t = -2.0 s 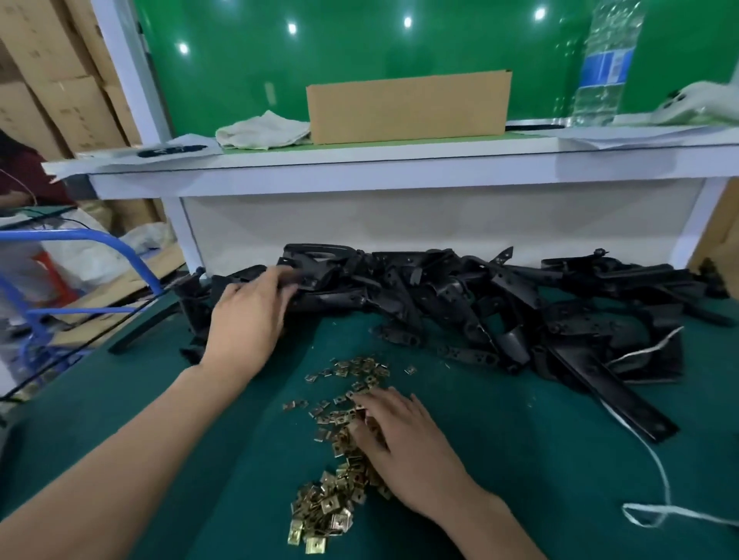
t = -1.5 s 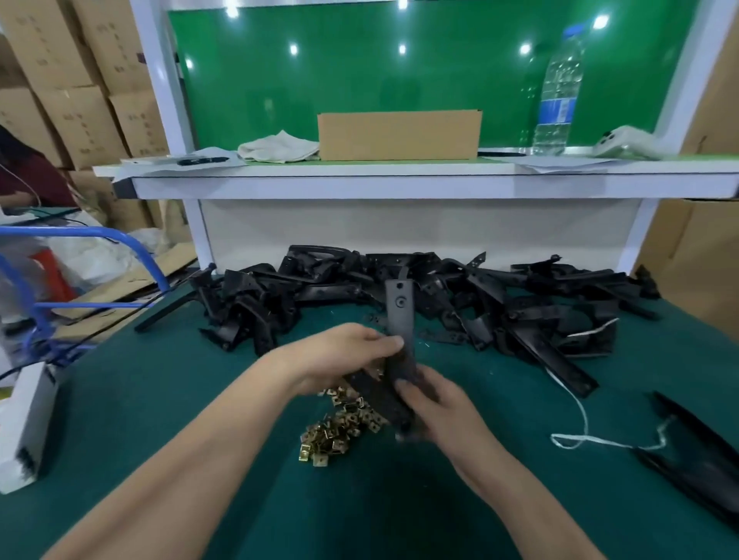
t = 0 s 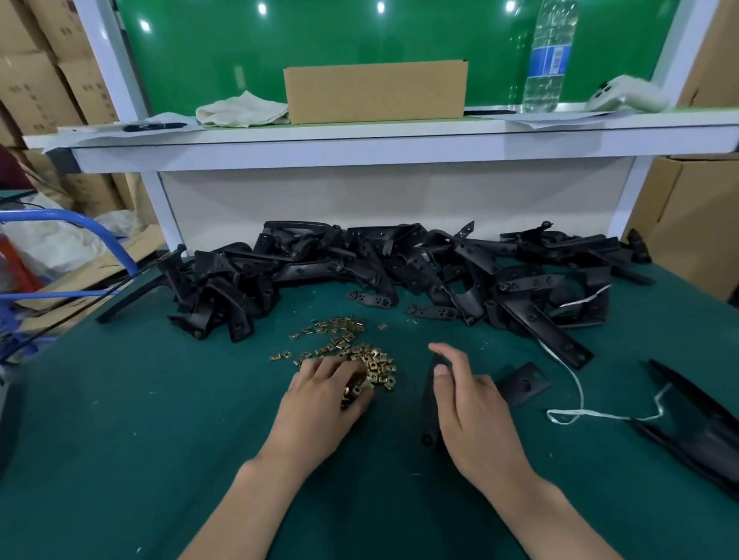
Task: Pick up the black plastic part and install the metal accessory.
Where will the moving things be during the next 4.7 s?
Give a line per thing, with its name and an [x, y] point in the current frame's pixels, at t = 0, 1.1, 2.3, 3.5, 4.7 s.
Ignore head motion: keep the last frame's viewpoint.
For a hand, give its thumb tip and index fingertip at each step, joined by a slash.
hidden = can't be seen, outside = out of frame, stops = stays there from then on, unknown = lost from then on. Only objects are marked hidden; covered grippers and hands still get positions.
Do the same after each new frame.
black plastic bracket: [445, 398] [439, 406] [447, 405] [447, 406] [445, 414]
left hand: [371, 387]/[364, 363] [300, 332]/[309, 336] [403, 386]/[418, 377] [404, 393]/[407, 371] [410, 384]/[421, 397]
right hand: [441, 370]/[426, 344] [444, 373]/[421, 353] [455, 360]/[430, 351] stops

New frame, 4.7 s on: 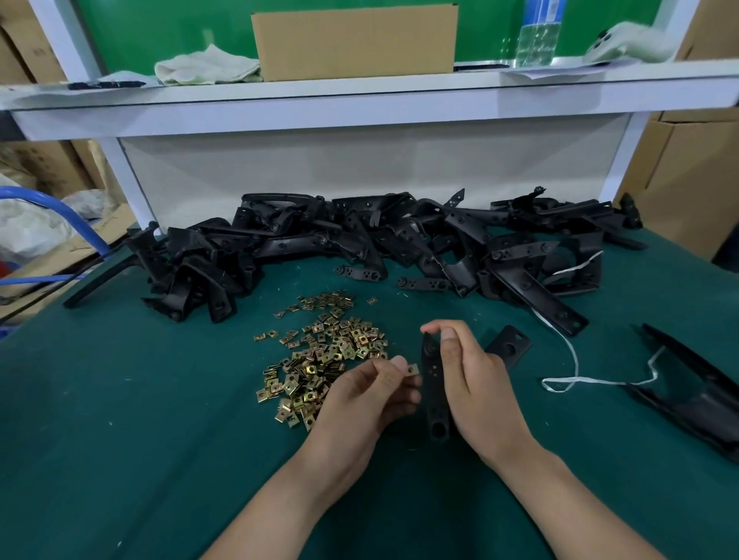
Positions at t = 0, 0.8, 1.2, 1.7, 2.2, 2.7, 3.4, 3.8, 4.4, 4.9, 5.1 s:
brass clip nut: [412, 369] [415, 377] [414, 376] [418, 375] [419, 378] [422, 381] [430, 370] [430, 371] [430, 372] [430, 372] [424, 376]
left hand: [403, 359]/[415, 372] [411, 366]/[426, 382] [409, 365]/[423, 380] [407, 373]/[432, 369] [409, 376]/[434, 373] [409, 377]/[434, 381] [341, 370]/[318, 344] [341, 366]/[349, 359] [324, 347]/[334, 335] [355, 346]/[366, 332] [367, 356]/[379, 334]

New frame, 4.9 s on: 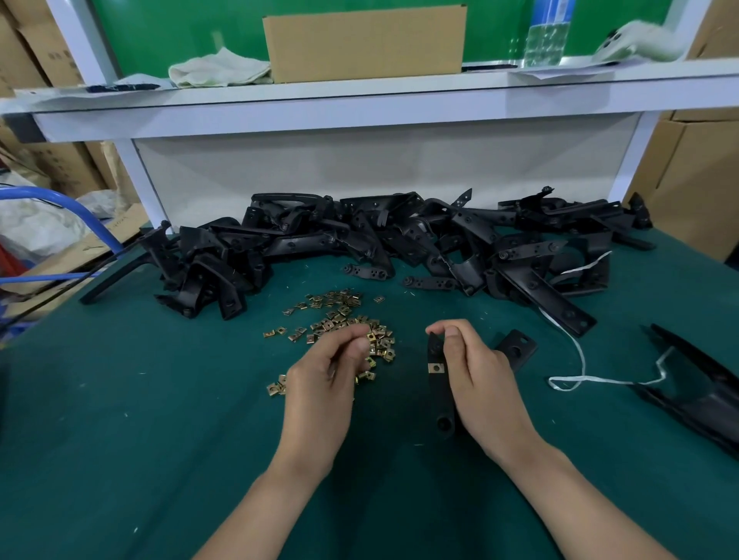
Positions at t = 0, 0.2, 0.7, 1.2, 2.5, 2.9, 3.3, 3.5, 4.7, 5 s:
black plastic bracket: [443, 386] [441, 390] [441, 390] [440, 391] [442, 390] [445, 386] [456, 376] [456, 375] [452, 378] [453, 361]
brass clip nut: [436, 368] [430, 373] [431, 373] [430, 373] [431, 373] [437, 368] [451, 357] [452, 355] [448, 360] [458, 343]
brass clip nut: hidden [382, 342] [383, 346] [350, 330] [379, 341] [382, 343] [423, 372] [435, 384] [440, 393] [438, 371]
left hand: [363, 342]/[373, 328] [374, 352]/[387, 331] [377, 350]/[385, 334] [342, 328]/[366, 344] [375, 348]/[382, 332] [380, 352]/[387, 336] [418, 381]/[425, 367] [431, 393]/[435, 379] [433, 398]/[441, 385] [452, 404]/[443, 379]
right hand: [455, 331]/[428, 332] [445, 335]/[421, 334] [444, 335]/[420, 336] [443, 334]/[420, 336] [443, 335]/[420, 339] [453, 333]/[427, 335] [474, 324]/[447, 327] [474, 324]/[449, 329] [471, 326]/[444, 328] [482, 324]/[466, 312]

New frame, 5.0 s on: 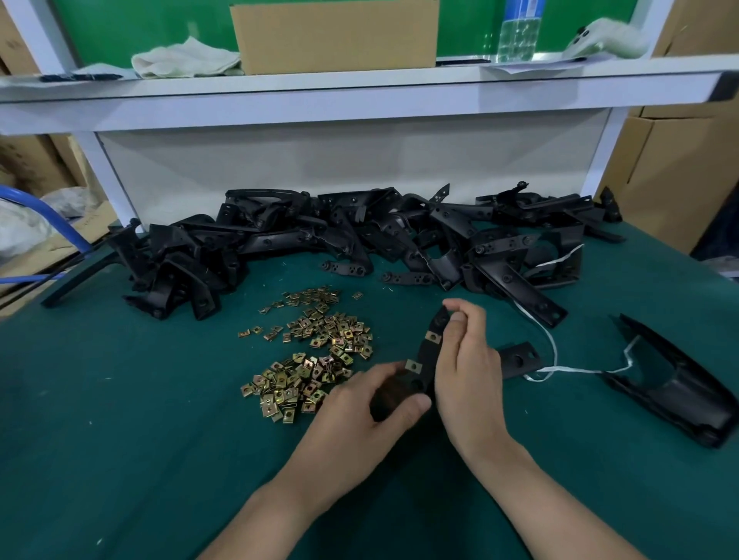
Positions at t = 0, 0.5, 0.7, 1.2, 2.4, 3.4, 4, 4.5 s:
black plastic bracket: [427, 356] [395, 351] stops
brass clip nut: [433, 337] [397, 334] [394, 338] [396, 339] [399, 337] [398, 329] [399, 331] [404, 335]
brass clip nut: [413, 366] [366, 353] [364, 357] [370, 362] [375, 362] [368, 350] [369, 352] [374, 356]
left hand: [426, 399]/[418, 374] [385, 372]/[371, 344] [387, 372]/[370, 336] [384, 372]/[371, 343] [387, 374]/[369, 352] [378, 366]/[361, 333] [379, 369]/[371, 349] [383, 371]/[373, 351]
right hand: [456, 318]/[441, 307] [397, 347]/[416, 289] [402, 359]/[413, 288] [396, 356]/[410, 287] [397, 357]/[415, 286] [394, 353]/[406, 295] [396, 351]/[390, 307] [396, 356]/[392, 328]

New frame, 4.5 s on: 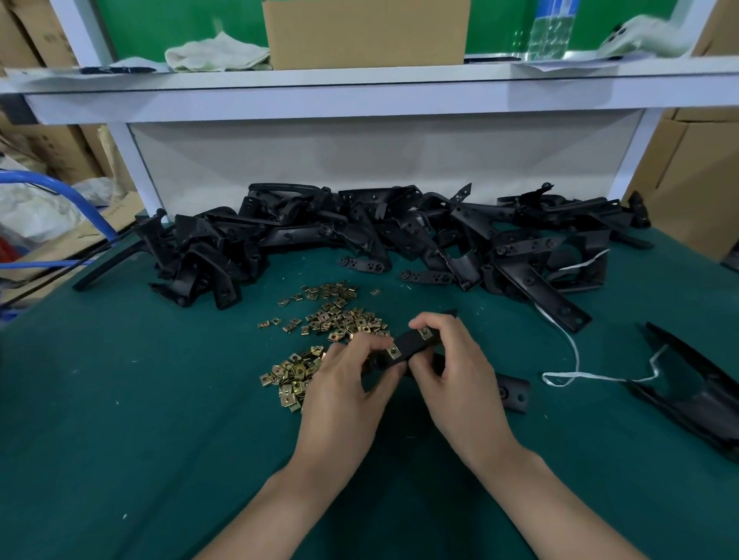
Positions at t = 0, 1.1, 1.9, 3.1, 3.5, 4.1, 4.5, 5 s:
black plastic bracket: [415, 349] [400, 310] [398, 317] [397, 319] [393, 318] [398, 313] [420, 378] [398, 366]
brass clip nut: [425, 333] [409, 344] [411, 353] [412, 354] [409, 354] [432, 341] [438, 338] [414, 337]
brass clip nut: [394, 352] [375, 347] [376, 357] [378, 358] [374, 358] [390, 344] [397, 349] [375, 338]
left hand: [402, 368]/[393, 347] [379, 362]/[369, 294] [378, 367]/[381, 346] [382, 365]/[387, 339] [372, 366]/[376, 343] [385, 348]/[357, 288] [414, 375]/[405, 340] [383, 358]/[368, 322]
right hand: [416, 354]/[412, 325] [404, 355]/[402, 332] [411, 367]/[399, 343] [419, 365]/[398, 339] [418, 370]/[394, 346] [432, 336]/[427, 312] [435, 288]/[424, 316] [400, 354]/[406, 324]

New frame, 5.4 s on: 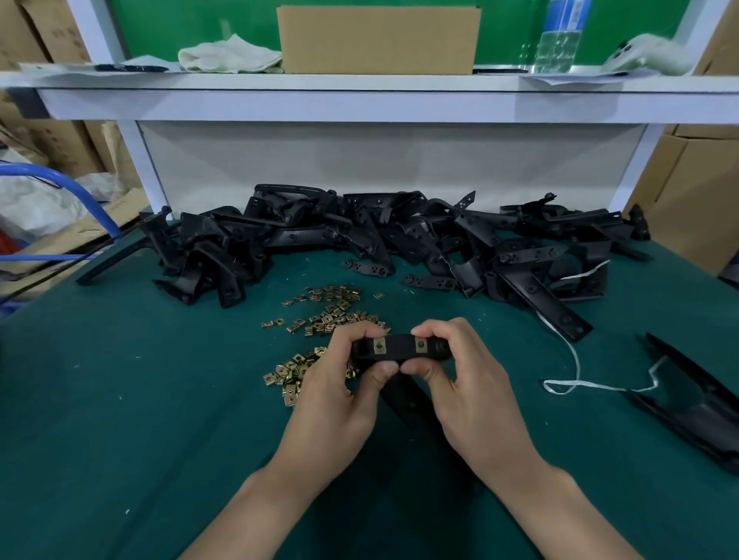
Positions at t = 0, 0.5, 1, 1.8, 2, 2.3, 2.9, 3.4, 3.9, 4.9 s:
black plastic bracket: [402, 371] [402, 373] [399, 372] [411, 366] [410, 367] [407, 368] [408, 367] [404, 369] [400, 388] [389, 324]
brass clip nut: [421, 345] [420, 347] [417, 346] [431, 343] [429, 344] [426, 343] [428, 342] [422, 345] [415, 346] [410, 359]
brass clip nut: [380, 345] [379, 348] [375, 348] [386, 348] [385, 350] [384, 350] [385, 348] [381, 352] [381, 345] [370, 359]
left hand: [390, 362]/[384, 336] [382, 365]/[387, 338] [384, 364]/[387, 337] [402, 363]/[386, 328] [396, 363]/[391, 335] [387, 362]/[386, 334] [397, 361]/[385, 332] [388, 366]/[388, 341] [389, 354]/[388, 334] [364, 367]/[375, 351]
right hand: [407, 360]/[411, 334] [415, 361]/[414, 338] [407, 360]/[410, 336] [429, 351]/[424, 324] [422, 356]/[415, 332] [424, 357]/[410, 334] [423, 360]/[409, 329] [427, 369]/[408, 346] [417, 343]/[404, 331] [395, 373]/[414, 355]

